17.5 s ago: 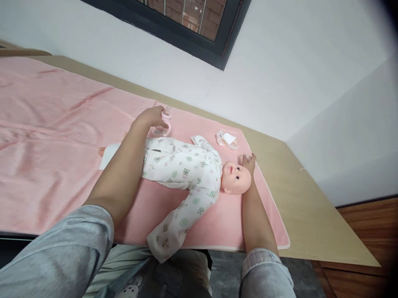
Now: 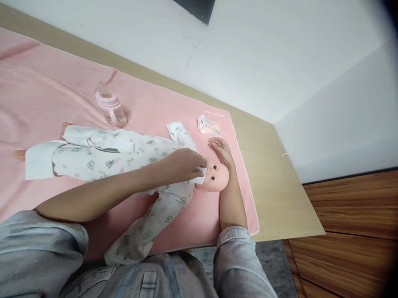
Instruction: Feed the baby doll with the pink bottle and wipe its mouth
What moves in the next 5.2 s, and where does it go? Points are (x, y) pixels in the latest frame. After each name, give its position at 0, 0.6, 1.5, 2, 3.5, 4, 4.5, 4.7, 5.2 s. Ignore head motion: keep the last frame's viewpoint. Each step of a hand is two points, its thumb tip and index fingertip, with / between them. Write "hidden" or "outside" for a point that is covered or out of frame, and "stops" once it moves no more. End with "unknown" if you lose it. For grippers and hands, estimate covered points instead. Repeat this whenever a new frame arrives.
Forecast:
small white wipe: (200, 175) (200, 172) (205, 164) (207, 160) (204, 171) (204, 170) (203, 168) (203, 167) (206, 160)
left hand: (197, 170)/(192, 172) (195, 168)/(193, 172) (199, 162)/(203, 166) (193, 159)/(206, 163) (198, 169)/(200, 178) (198, 169)/(199, 174) (197, 165)/(197, 171) (199, 164)/(197, 168) (195, 160)/(202, 165)

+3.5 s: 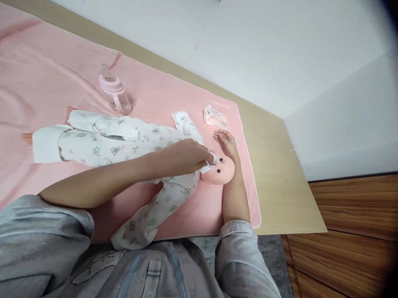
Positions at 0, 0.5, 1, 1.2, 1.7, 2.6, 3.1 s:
small white wipe: (210, 163) (210, 162) (209, 160) (208, 159) (212, 152) (214, 156) (214, 158)
left hand: (204, 160)/(205, 169) (203, 161)/(204, 166) (203, 157)/(203, 163) (205, 156)/(202, 160) (201, 151)/(208, 156) (202, 155)/(212, 160) (201, 157)/(211, 164)

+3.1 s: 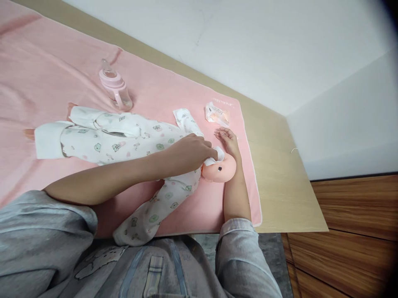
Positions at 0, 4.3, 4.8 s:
small white wipe: (216, 156) (218, 113) (218, 113)

